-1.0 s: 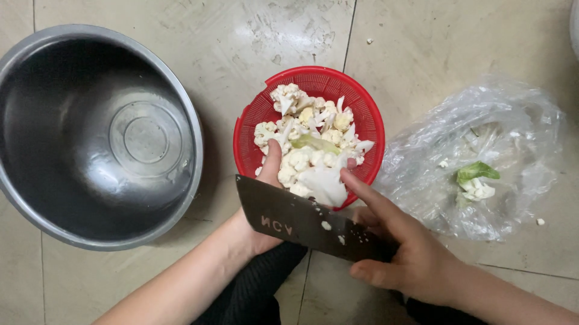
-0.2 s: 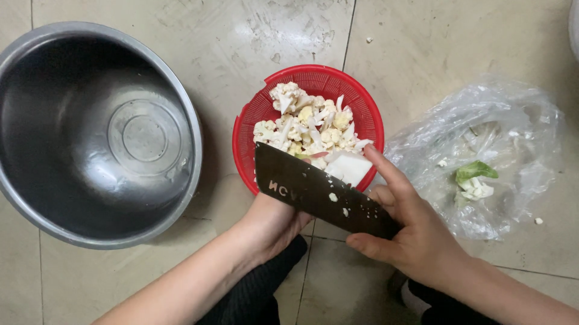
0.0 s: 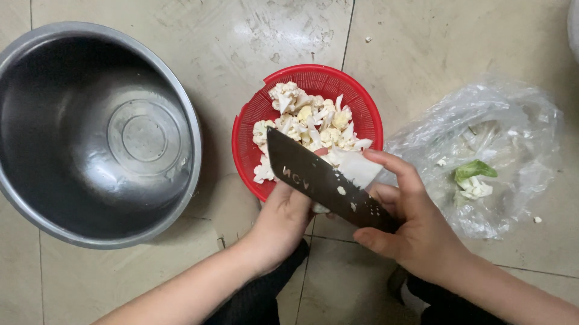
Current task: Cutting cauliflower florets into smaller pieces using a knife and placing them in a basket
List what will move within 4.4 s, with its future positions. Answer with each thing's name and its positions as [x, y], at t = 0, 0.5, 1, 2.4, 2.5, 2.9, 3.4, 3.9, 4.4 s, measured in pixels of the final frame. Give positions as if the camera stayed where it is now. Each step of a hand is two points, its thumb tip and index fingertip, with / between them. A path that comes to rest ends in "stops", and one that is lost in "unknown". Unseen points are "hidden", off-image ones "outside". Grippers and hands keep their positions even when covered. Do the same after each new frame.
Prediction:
kitchen knife: [348, 200] [352, 164] [414, 175] [344, 186] [346, 185] [353, 183] [367, 182] [353, 190] [366, 186]
large cauliflower floret: [339, 176] [345, 179] [333, 190] [339, 163] [341, 162] [354, 167] [352, 165] [357, 169] [362, 178]
pale green cauliflower leaf stalk: hidden hidden [377, 171] [512, 158] stops
left hand: [311, 174]/[324, 153] [344, 189]/[334, 155] [307, 177]/[346, 152] [325, 181]/[327, 141] [327, 184]/[328, 143] [340, 197]/[337, 149] [342, 195]/[335, 147] [340, 202]/[346, 162] [336, 201]/[338, 157]
right hand: [354, 241]/[366, 154] [370, 213]/[387, 168] [430, 168]/[400, 150] [367, 229]/[352, 173] [367, 227]/[356, 169] [377, 232]/[366, 184] [389, 213]/[373, 176] [361, 232]/[370, 153] [374, 198]/[358, 159]

